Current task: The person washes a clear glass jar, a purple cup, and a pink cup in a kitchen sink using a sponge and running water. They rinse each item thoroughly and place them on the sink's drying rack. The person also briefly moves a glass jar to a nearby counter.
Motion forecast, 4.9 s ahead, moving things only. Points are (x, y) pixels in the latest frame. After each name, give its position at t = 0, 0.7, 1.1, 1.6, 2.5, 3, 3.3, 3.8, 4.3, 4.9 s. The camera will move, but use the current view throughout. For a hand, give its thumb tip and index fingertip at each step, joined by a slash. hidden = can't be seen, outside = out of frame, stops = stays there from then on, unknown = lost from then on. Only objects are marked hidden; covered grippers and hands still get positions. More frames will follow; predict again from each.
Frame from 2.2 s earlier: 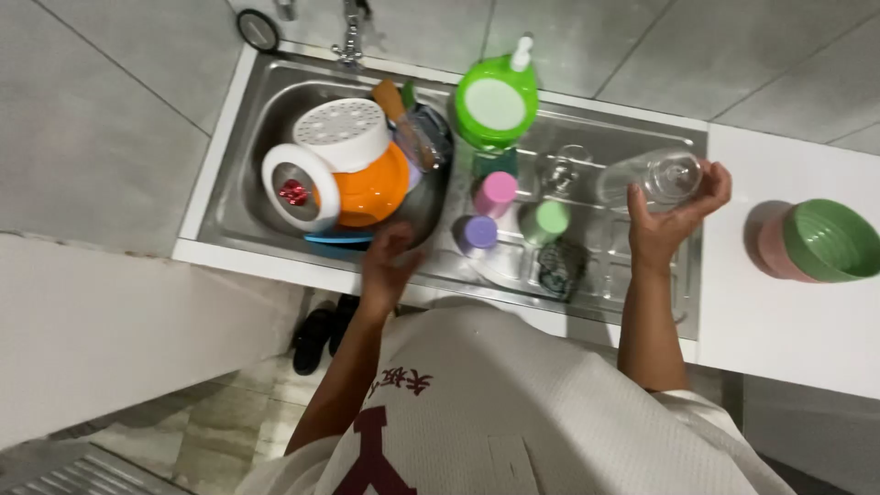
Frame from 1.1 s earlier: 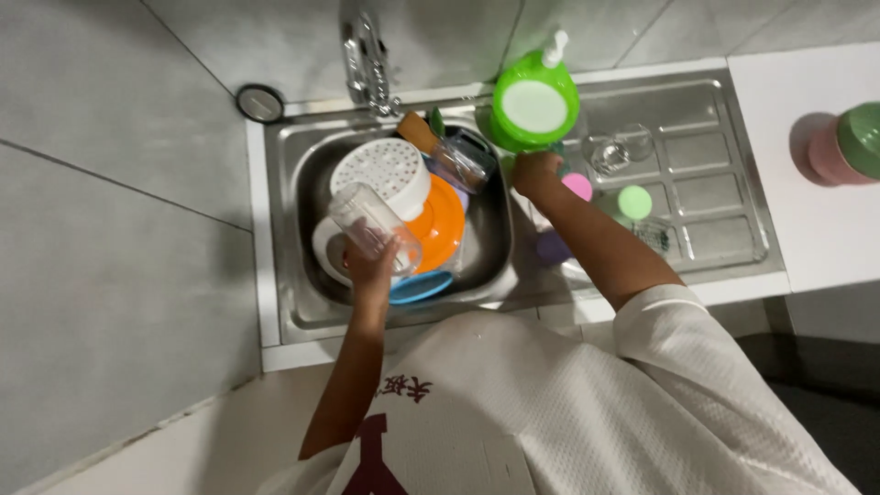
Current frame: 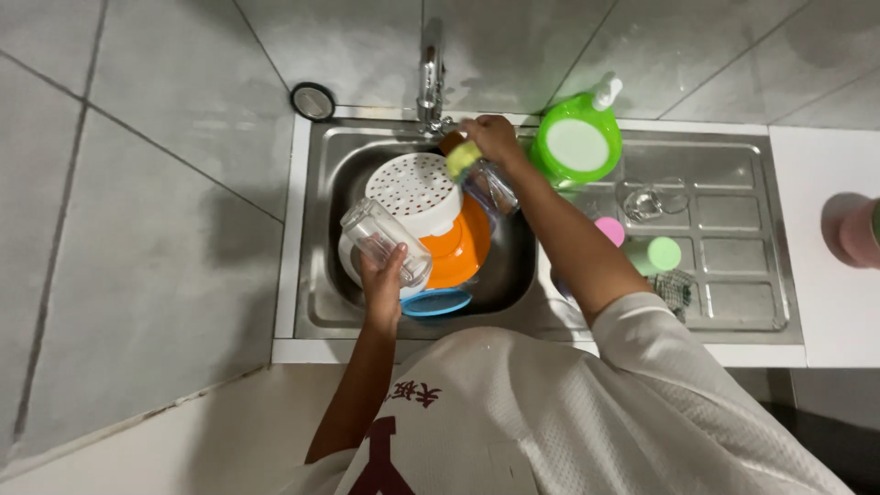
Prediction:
clear glass jar: (386, 242) (379, 237) (383, 236) (386, 218) (426, 208) (442, 190) (466, 208) (461, 211) (472, 214) (458, 202)
yellow and green sponge: (462, 159) (429, 160) (430, 163) (412, 156) (421, 159) (475, 188) (483, 193) (482, 220) (497, 185) (479, 202)
left hand: (401, 247)/(380, 231) (394, 243)/(373, 227) (398, 243)/(379, 228) (392, 217)/(365, 207) (425, 207)/(433, 205) (445, 197)/(432, 178) (470, 206)/(474, 201) (450, 190)/(454, 181) (462, 200)/(471, 200) (453, 192)/(459, 180)
right hand: (466, 125)/(469, 139) (417, 117)/(429, 136) (417, 124)/(435, 136) (428, 121)/(428, 121) (408, 161)/(409, 151) (468, 191)/(471, 183) (476, 195)/(483, 184) (472, 221)/(481, 192) (479, 193)/(484, 167) (469, 223)/(472, 196)

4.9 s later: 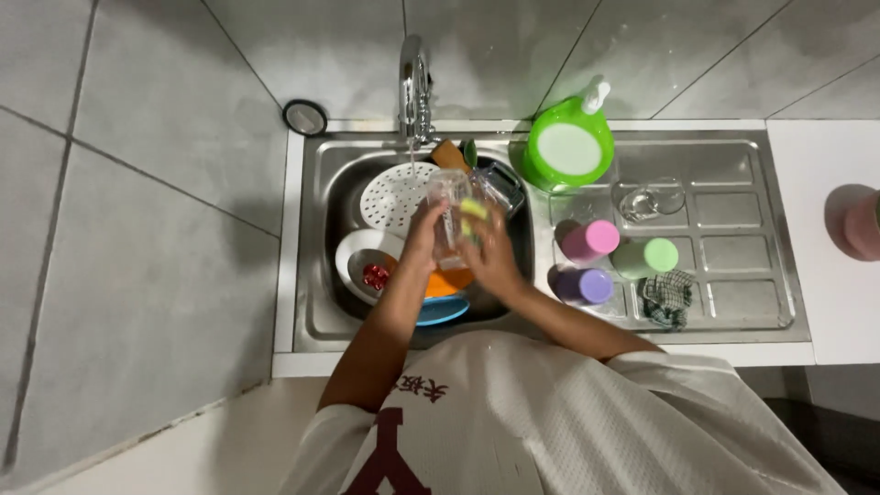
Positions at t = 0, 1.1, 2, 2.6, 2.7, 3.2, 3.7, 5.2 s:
clear glass jar: (452, 217) (444, 213) (471, 219) (459, 215) (462, 215) (472, 208) (474, 204) (473, 224)
yellow and green sponge: (473, 217) (475, 222) (510, 233) (504, 230) (495, 230) (485, 224) (485, 225) (594, 210)
left hand: (448, 208)/(453, 196) (435, 194)/(443, 190) (445, 203)/(455, 194) (440, 199)/(435, 206) (441, 198)/(432, 206) (459, 194)/(463, 185) (466, 197)/(463, 187) (494, 248)/(456, 207)
right hand: (464, 238)/(466, 212) (470, 235)/(472, 213) (501, 241)/(494, 213) (495, 237)/(501, 219) (496, 236)/(501, 220) (493, 235)/(481, 222) (485, 240)/(481, 237) (463, 179)/(463, 180)

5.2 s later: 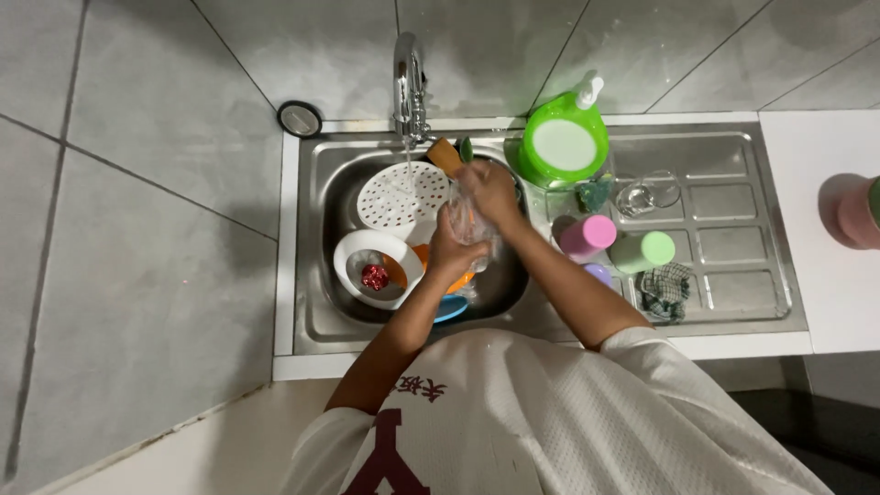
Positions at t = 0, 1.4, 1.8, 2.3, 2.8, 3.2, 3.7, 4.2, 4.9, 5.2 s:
clear glass jar: (469, 220) (473, 233) (466, 222) (438, 214) (431, 212) (461, 231) (449, 233) (442, 224) (446, 219) (450, 230)
left hand: (490, 244)/(453, 203) (486, 251)/(463, 218) (477, 242)/(453, 217) (444, 218)/(439, 201) (420, 210)/(431, 203) (440, 223)/(458, 217) (449, 223)/(445, 205) (445, 203)/(415, 202) (434, 202)/(424, 196) (446, 215)/(448, 211)
right hand: (459, 176)/(459, 177) (474, 187)/(474, 193) (460, 195)/(458, 177) (449, 234)/(461, 191) (449, 250)/(451, 213) (443, 180)/(441, 174) (454, 200)/(445, 190) (468, 241)/(447, 225) (474, 231)/(470, 204) (453, 234)/(450, 199)

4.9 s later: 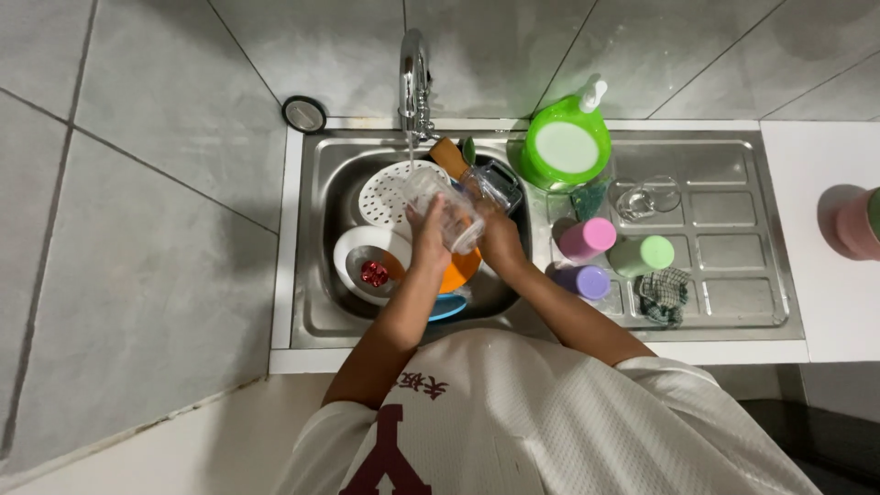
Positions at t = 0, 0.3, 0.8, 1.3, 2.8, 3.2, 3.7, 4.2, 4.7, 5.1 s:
clear glass jar: (445, 210) (449, 222) (463, 234) (432, 219) (454, 230) (436, 224) (468, 245) (454, 224) (439, 198) (443, 209)
left hand: (434, 192)/(424, 187) (446, 206)/(448, 202) (468, 222)/(456, 203) (428, 204)/(439, 202) (452, 236)/(468, 225) (426, 216)/(435, 207) (472, 232)/(478, 237) (431, 225)/(461, 235) (462, 246)/(424, 197) (460, 246)/(440, 213)
right hand: (474, 222)/(470, 195) (453, 224)/(450, 190) (460, 185)/(460, 186) (453, 243)/(451, 209) (443, 178)/(448, 191) (436, 227)/(436, 192) (438, 187)/(449, 201) (470, 175)/(474, 191) (427, 203)/(458, 157) (453, 190)/(448, 179)

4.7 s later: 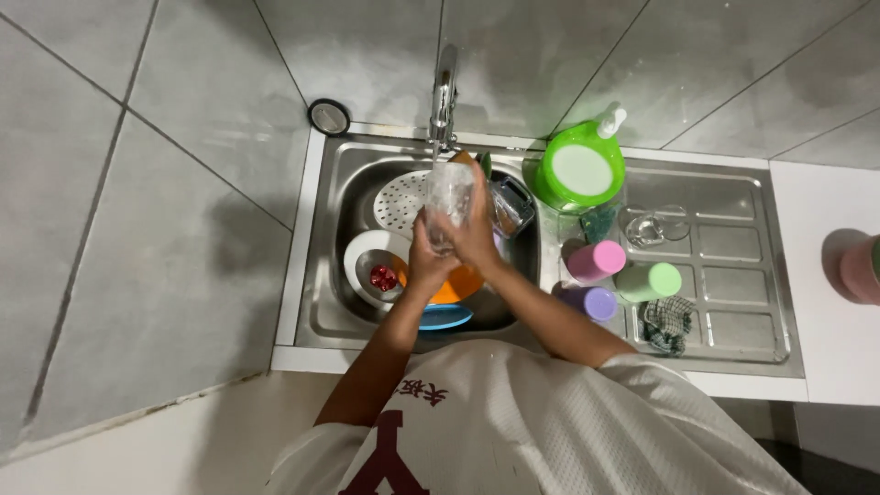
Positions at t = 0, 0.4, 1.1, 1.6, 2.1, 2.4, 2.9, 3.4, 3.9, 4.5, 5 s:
clear glass jar: (448, 205) (451, 216) (443, 244) (433, 229) (431, 227) (426, 225) (433, 229) (439, 228) (436, 219) (431, 202) (417, 213)
left hand: (468, 254)/(433, 203) (466, 253)/(447, 220) (444, 226)/(424, 209) (447, 231)/(397, 208) (438, 226)/(392, 207) (435, 222)/(385, 205) (431, 217)/(393, 200) (442, 227)/(438, 212) (438, 208)/(428, 184) (438, 199)/(418, 176) (419, 198)/(394, 185)
right hand: (437, 210)/(470, 166) (463, 198)/(458, 187) (438, 267)/(452, 210) (468, 222)/(451, 232) (468, 228)/(447, 232) (464, 220)/(450, 223) (444, 202)/(437, 196) (416, 172)/(426, 189) (413, 162)/(419, 176) (422, 172)/(430, 171) (378, 131)/(376, 150)

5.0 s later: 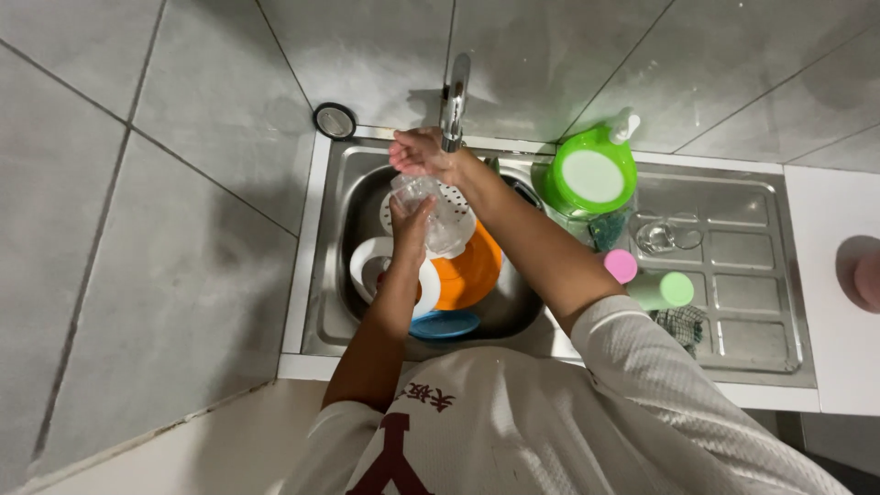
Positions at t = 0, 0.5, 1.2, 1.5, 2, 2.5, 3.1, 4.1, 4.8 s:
clear glass jar: (430, 213) (430, 211) (454, 196) (462, 214) (457, 214) (442, 196) (418, 179) (449, 209) (448, 206)
left hand: (432, 198)/(408, 184) (430, 195)/(410, 185) (455, 189)/(436, 179) (441, 178)/(445, 168) (441, 175)/(439, 161) (446, 182)/(415, 159) (432, 188)/(399, 159) (421, 212)/(463, 236) (471, 216)/(438, 169)
right hand: (394, 131)/(391, 149) (392, 146)/(381, 148) (457, 243)/(474, 187) (477, 247)/(476, 211) (467, 235)/(460, 205) (455, 233)/(463, 199) (442, 205)/(436, 178) (448, 219)/(444, 165) (441, 189)/(440, 175)

